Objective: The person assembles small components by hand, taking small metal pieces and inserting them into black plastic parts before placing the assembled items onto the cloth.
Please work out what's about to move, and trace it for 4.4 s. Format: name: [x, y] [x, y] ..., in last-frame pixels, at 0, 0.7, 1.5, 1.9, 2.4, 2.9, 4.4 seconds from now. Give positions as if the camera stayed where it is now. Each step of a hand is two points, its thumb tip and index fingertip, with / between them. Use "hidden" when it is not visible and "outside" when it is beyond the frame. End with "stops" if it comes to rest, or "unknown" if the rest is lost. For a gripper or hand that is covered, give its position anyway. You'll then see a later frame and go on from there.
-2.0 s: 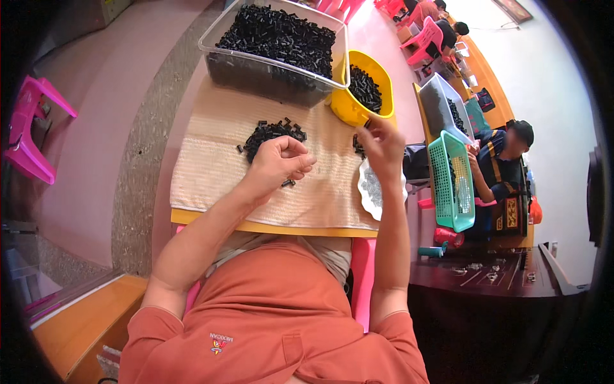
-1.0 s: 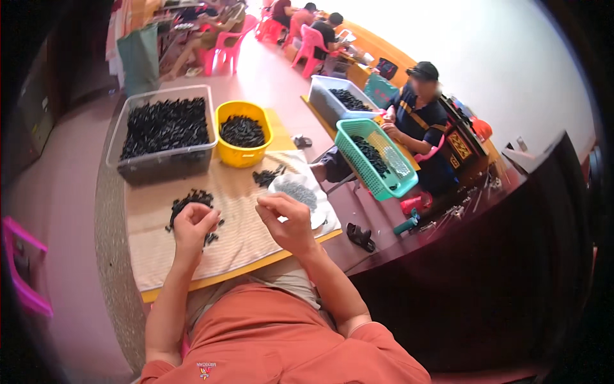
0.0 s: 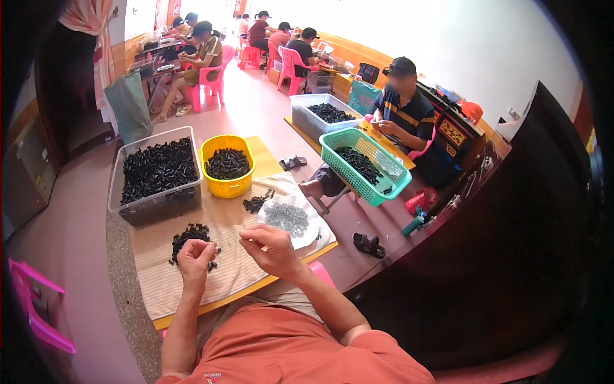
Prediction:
right hand: [244, 242]/[244, 235] [233, 254]/[231, 248] [238, 263]/[234, 253] [428, 353]/[410, 266] [436, 356]/[442, 316] outside/[423, 356] [228, 247]/[222, 242]

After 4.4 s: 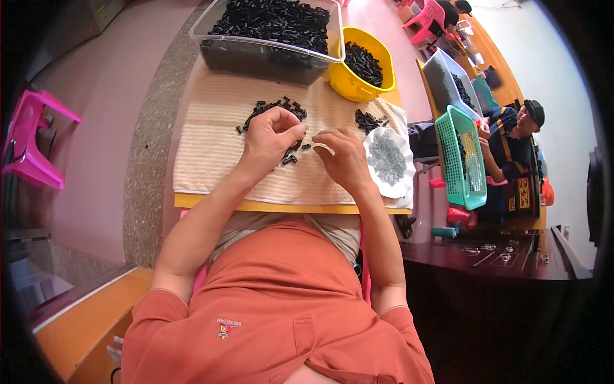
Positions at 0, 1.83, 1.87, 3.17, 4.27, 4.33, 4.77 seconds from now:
small black plastic part: [306, 147] [322, 142] [321, 143] hidden hidden hidden hidden
left hand: [305, 127]/[299, 126] [316, 144]/[313, 137] [315, 144]/[313, 137] [309, 137]/[308, 133] [313, 141]/[311, 138] [314, 142]/[312, 139] [318, 148]/[315, 145]

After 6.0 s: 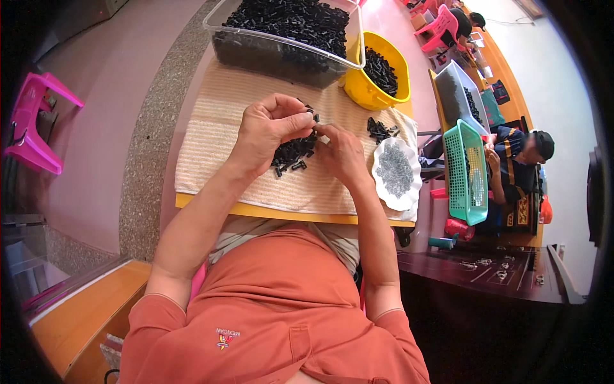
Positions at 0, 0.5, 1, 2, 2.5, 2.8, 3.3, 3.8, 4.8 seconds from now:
right hand: [321, 143]/[318, 128] [323, 154]/[312, 140] [334, 156]/[328, 144] [324, 162]/[319, 149] [311, 162]/[313, 151] [323, 160]/[323, 149] [314, 158]/[312, 144] [312, 156]/[316, 150] [314, 163]/[316, 156]

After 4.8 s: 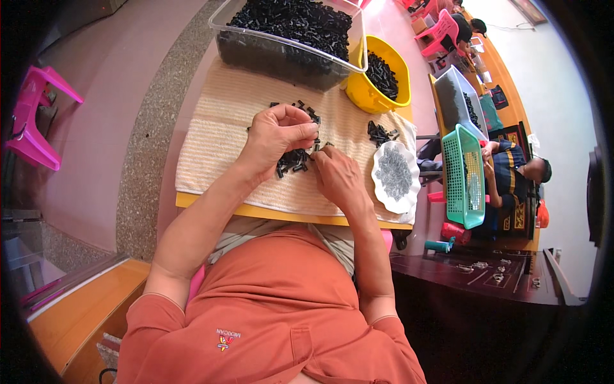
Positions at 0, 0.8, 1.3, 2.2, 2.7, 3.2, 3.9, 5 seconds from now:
small black plastic part: hidden [325, 148] [371, 131] hidden hidden hidden hidden hidden
left hand: [314, 125]/[308, 121] [315, 126]/[308, 122] [314, 126]/[308, 122] [311, 124]/[306, 120] [313, 125]/[308, 122] [315, 127]/[308, 124] [323, 142]/[320, 138] [325, 146]/[321, 144]
right hand: [315, 165]/[316, 158] [333, 157]/[327, 144] [376, 137]/[376, 131] [328, 161]/[330, 154] [329, 163]/[327, 155] [329, 168]/[322, 156] [331, 155]/[328, 149] [334, 159]/[334, 150]

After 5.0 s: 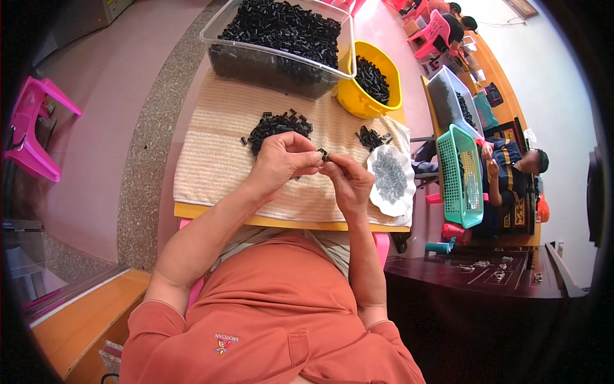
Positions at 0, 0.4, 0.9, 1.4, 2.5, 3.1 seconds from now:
small black plastic part: [324, 159] [325, 163] [327, 165] [326, 176] [329, 168] [328, 167]
tiny metal piece: [321, 157] [322, 162] [322, 169] [322, 175] [325, 169] [325, 169]
left hand: [317, 153]/[313, 151] [320, 159]/[317, 155] [322, 165]/[318, 159] [322, 176]/[319, 161] [324, 171]/[319, 161] [324, 169]/[318, 159]
right hand: [327, 166]/[327, 156] [330, 168]/[331, 157] [329, 169]/[330, 159] [330, 179]/[326, 173] [331, 173]/[333, 163] [323, 179]/[340, 158]

